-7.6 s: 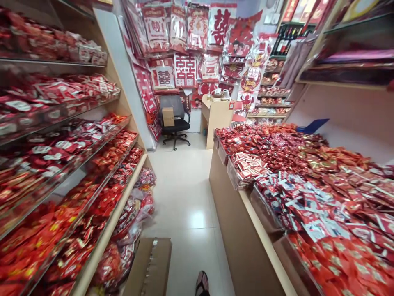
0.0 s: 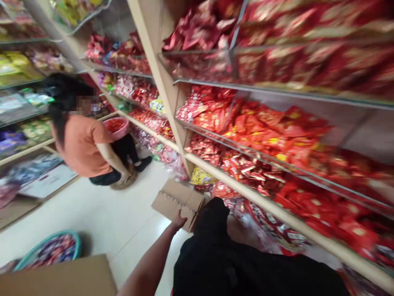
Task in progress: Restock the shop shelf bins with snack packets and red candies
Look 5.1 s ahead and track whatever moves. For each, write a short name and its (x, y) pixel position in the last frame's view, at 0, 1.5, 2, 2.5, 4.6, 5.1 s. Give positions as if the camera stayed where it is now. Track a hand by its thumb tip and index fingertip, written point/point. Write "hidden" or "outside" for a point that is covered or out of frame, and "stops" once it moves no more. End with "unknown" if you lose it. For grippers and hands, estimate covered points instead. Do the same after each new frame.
cardboard box of red candies: hidden (175, 201) (176, 204) (178, 205) hidden (350, 288)

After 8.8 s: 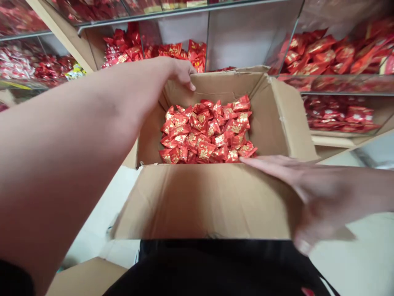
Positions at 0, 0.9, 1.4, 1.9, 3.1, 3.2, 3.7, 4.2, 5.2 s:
cardboard box of red candies: (208, 148) (199, 122) (222, 136) (218, 112) stops
left hand: (193, 90)/(193, 85) (193, 71)/(195, 67) (209, 93)/(211, 94) (213, 91)/(219, 85) (214, 72)/(215, 72) (214, 74)/(215, 75) (215, 75)/(216, 70) (222, 71)/(224, 78) (224, 45)/(221, 50)
right hand: (276, 208)/(253, 162) (242, 167)/(241, 171) unknown

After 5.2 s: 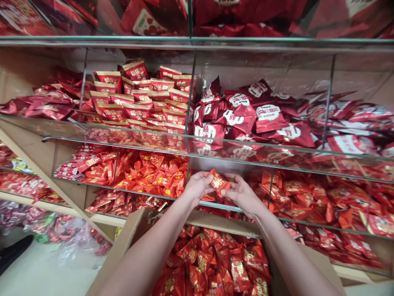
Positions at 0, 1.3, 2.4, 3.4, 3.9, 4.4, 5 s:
small red and gold candy packet: (219, 183) hidden hidden (217, 168) (224, 170) (215, 169) (216, 165)
left hand: (216, 174)/(212, 176) (223, 191)/(224, 180) (225, 193)/(223, 187) (219, 166)/(213, 162) (222, 168)/(220, 166) (216, 169)/(209, 165) (213, 165)/(207, 160)
right hand: (221, 191)/(225, 176) (234, 181)/(232, 180) (227, 177)/(232, 175) (224, 166)/(222, 165) (222, 171)/(227, 165) (233, 166)/(236, 166) (230, 182)/(236, 176)

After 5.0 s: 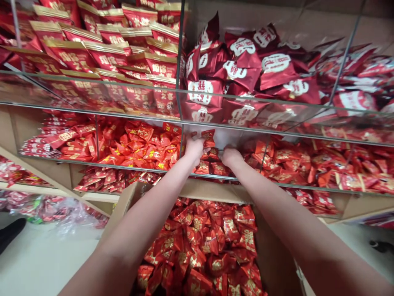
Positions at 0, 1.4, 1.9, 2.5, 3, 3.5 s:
small red and gold candy packet: (208, 137) (200, 141) (202, 141) hidden hidden hidden
small red and gold candy packet: hidden (224, 150) (220, 151) (229, 143) (222, 156) hidden
left hand: (205, 137)/(198, 132) (203, 139)/(202, 137) (204, 146)/(204, 138) (216, 158)/(222, 149) (226, 166)/(223, 154) (212, 159)/(206, 148)
right hand: (221, 156)/(226, 150) (231, 141)/(228, 139) (225, 149)/(222, 152) (232, 144)/(231, 141) (229, 152)/(229, 156) (213, 156)/(215, 155)

